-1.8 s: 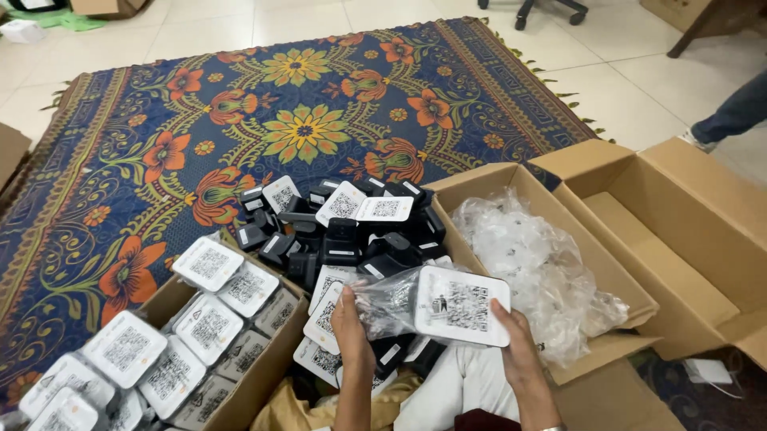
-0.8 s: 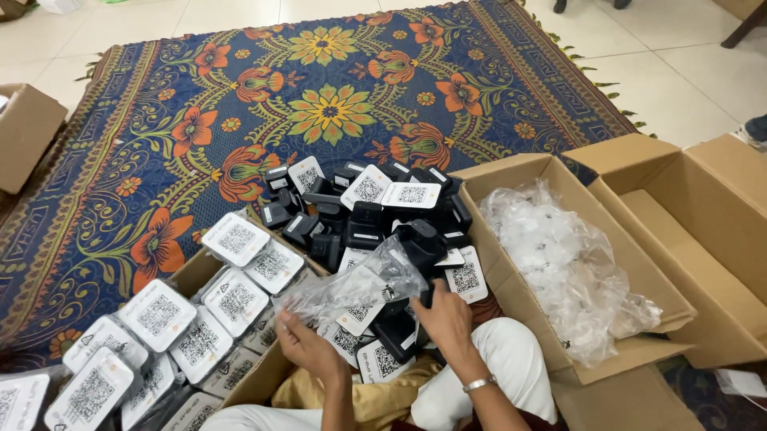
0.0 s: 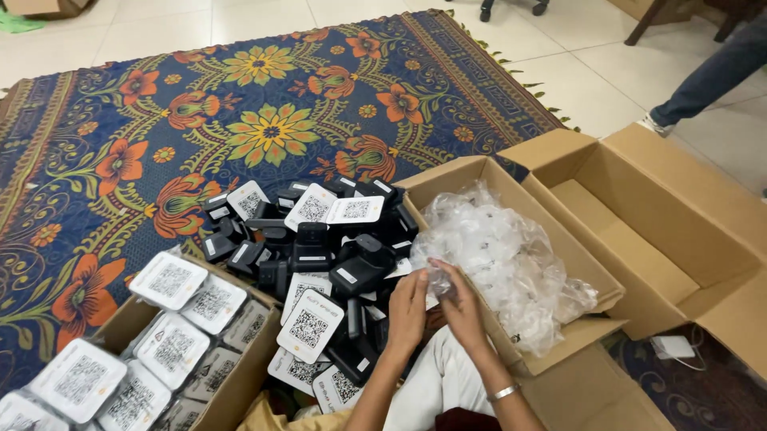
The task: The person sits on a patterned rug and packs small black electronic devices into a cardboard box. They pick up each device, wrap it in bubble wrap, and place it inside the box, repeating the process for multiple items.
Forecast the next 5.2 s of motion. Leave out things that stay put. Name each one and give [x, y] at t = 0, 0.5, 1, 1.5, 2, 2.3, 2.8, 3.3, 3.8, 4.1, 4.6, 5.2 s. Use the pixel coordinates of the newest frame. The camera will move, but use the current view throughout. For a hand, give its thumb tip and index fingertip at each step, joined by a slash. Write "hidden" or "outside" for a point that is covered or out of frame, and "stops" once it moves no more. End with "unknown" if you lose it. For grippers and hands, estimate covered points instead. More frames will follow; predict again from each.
clear plastic bag: [431, 266] [459, 228] [457, 242] [457, 237] hidden hidden hidden hidden hidden hidden hidden hidden
black device with white QR face: [168, 280] [168, 280] [168, 280] [168, 280] [168, 280] [168, 280] [168, 280] [189, 275] [200, 272] [189, 286] [303, 359] [357, 371]
clear plastic bag: [168, 280] [168, 280] [168, 280] [168, 280] [168, 280] [168, 280] [168, 280] [189, 275] [198, 272] [199, 286] [315, 354] [350, 361]
left hand: [423, 276]/[427, 273] [471, 265]/[465, 243] [472, 266]/[465, 257] [464, 266]/[458, 247] [453, 270]/[450, 247] [345, 291]/[340, 266] [185, 319]/[161, 312] [177, 271]/[161, 288] [181, 266]/[157, 279] [161, 288]/[169, 277] [256, 344]/[281, 323] [290, 345]/[312, 346]
right hand: [433, 296]/[433, 262] [464, 250]/[467, 236] [437, 265]/[444, 248] [452, 267]/[450, 244] [474, 260]/[461, 248] [355, 291]/[344, 280] [202, 372]/[185, 334] [221, 359]/[195, 335] [217, 362]/[192, 338] [227, 371]/[215, 338] [385, 367]/[372, 356] [385, 355]/[364, 352]

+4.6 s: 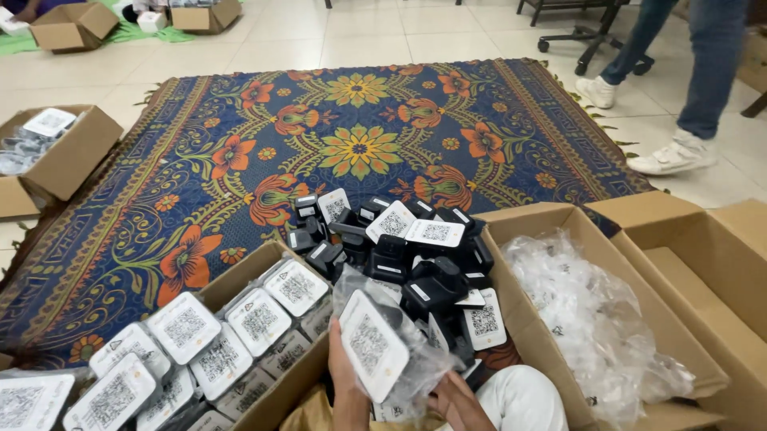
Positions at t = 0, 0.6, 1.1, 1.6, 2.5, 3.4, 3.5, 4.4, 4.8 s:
black device with white QR face: [373, 345] [426, 365] [445, 365] [412, 245] [423, 256] stops
clear plastic bag: [386, 342] [423, 353] [374, 343] [365, 320] [522, 317] [525, 272] [525, 270] hidden hidden
left hand: [338, 319]/[361, 306] [377, 321]/[394, 328] [304, 330]/[319, 322] [314, 329]/[314, 315] [508, 319]/[502, 297] [537, 296]/[525, 281] [537, 297]/[524, 289] [470, 313]/[471, 285] [280, 307]/[263, 287]
right hand: [445, 373]/[431, 362] [450, 359]/[427, 354] [471, 356]/[448, 352] [412, 280]/[401, 254] [517, 315]/[517, 294] [509, 292]/[506, 282] [505, 292]/[504, 279] [480, 286]/[479, 272] [304, 351]/[290, 325]

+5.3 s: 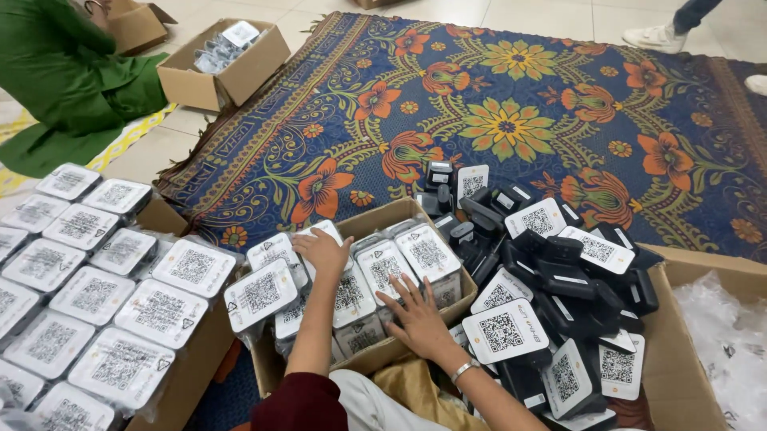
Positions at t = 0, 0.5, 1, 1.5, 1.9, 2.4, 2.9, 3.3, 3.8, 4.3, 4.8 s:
black device with white QR face: [321, 245] [322, 248] [338, 252] [473, 318] [512, 361] [547, 367] [548, 366] [568, 388] [591, 316] [492, 210] [494, 219]
clear plastic bag: [321, 245] [322, 248] [338, 252] [475, 320] [510, 358] [545, 364] [544, 362] [537, 367] [453, 287] [430, 227] [451, 232]
left hand: [350, 236]/[308, 226] [351, 247]/[309, 230] [366, 259]/[325, 232] [455, 308]/[443, 281] [448, 323]/[466, 308] [470, 329]/[491, 316] [483, 328]/[493, 324] [471, 315]/[486, 333] [383, 252]/[399, 266] [392, 244]/[396, 234] [433, 251]/[432, 234]
right hand: [387, 324]/[378, 292] [387, 323]/[377, 293] [387, 324]/[379, 291] [460, 366]/[459, 344] [588, 405]/[594, 381] outside/[589, 392] [591, 429]/[589, 391] [589, 414]/[591, 393] [598, 341]/[606, 320] [507, 235]/[494, 224] [490, 251]/[482, 228]

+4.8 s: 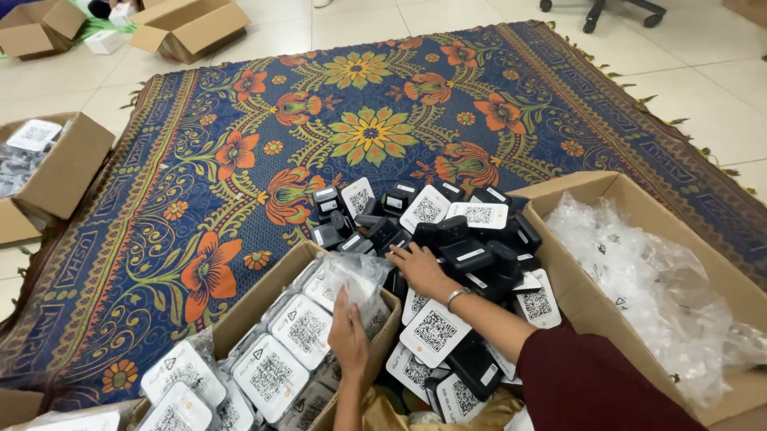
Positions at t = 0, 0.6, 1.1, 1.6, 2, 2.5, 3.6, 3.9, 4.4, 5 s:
clear plastic bag: [356, 281] [533, 311] [647, 261] [596, 245] [594, 249] hidden hidden hidden hidden hidden
black device with white QR face: [175, 413] hidden hidden hidden hidden hidden outside outside [226, 402] [539, 341]
clear plastic bag: [175, 413] hidden hidden hidden hidden hidden outside outside [228, 392] [529, 331]
left hand: [347, 305]/[340, 285] [531, 306]/[528, 293] [635, 274]/[634, 253] [570, 278]/[564, 259] [595, 255]/[596, 236] [577, 252]/[590, 228] [241, 376]/[179, 380] outside/[193, 377] [273, 384]/[205, 337] [493, 328]/[479, 324]
right hand: [403, 272]/[387, 252] [556, 319]/[551, 292] [693, 256]/[677, 240] [582, 252]/[582, 230] [575, 262]/[574, 246] [617, 238]/[620, 226] [333, 422]/[306, 394] [336, 421]/[308, 395] [336, 423]/[310, 390] [558, 359]/[567, 321]

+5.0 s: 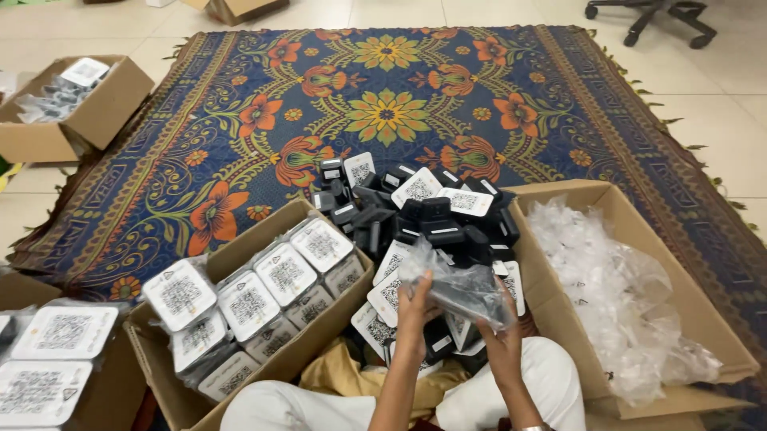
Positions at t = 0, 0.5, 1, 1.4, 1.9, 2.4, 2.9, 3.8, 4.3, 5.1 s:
black device with white QR face: [461, 297] [467, 313] [436, 312] [428, 314] [408, 304] [394, 214] [377, 226] hidden hidden hidden
clear plastic bag: [455, 287] [470, 309] [450, 306] [445, 304] [500, 288] [495, 288] [489, 288] [547, 309] [608, 276] [556, 263]
left hand: [423, 278]/[420, 280] [448, 301]/[438, 293] [411, 314]/[419, 308] [405, 318]/[414, 310] [391, 311]/[398, 305] [397, 220]/[384, 207] [408, 242]/[391, 224] [541, 296]/[551, 284] [582, 300]/[595, 252] [562, 273]/[551, 253]
right hand: [477, 317]/[498, 288] [513, 306]/[496, 302] [478, 286]/[462, 278] [478, 285]/[458, 276] [552, 294]/[533, 276] [554, 299]/[538, 279] [549, 296]/[533, 279] [541, 334]/[566, 310] [617, 288]/[657, 266] [548, 253]/[557, 245]

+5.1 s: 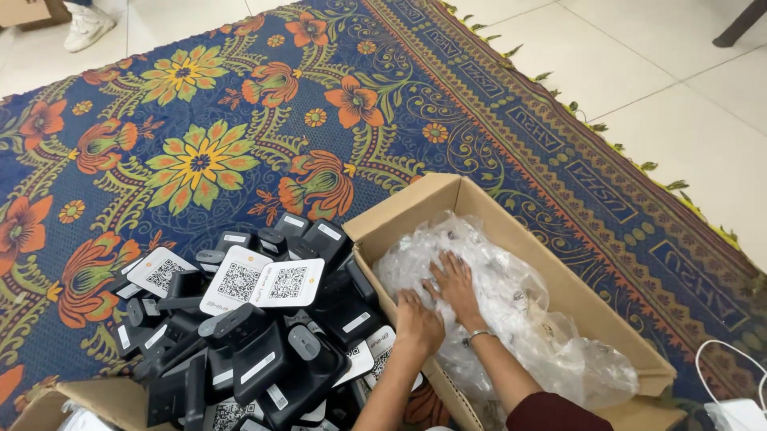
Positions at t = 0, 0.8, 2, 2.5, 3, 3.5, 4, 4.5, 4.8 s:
left hand: [441, 312]/[424, 287] [408, 353]/[410, 323] outside outside outside outside outside outside outside
right hand: [424, 282]/[431, 264] [402, 341]/[392, 326] outside outside outside outside outside outside outside

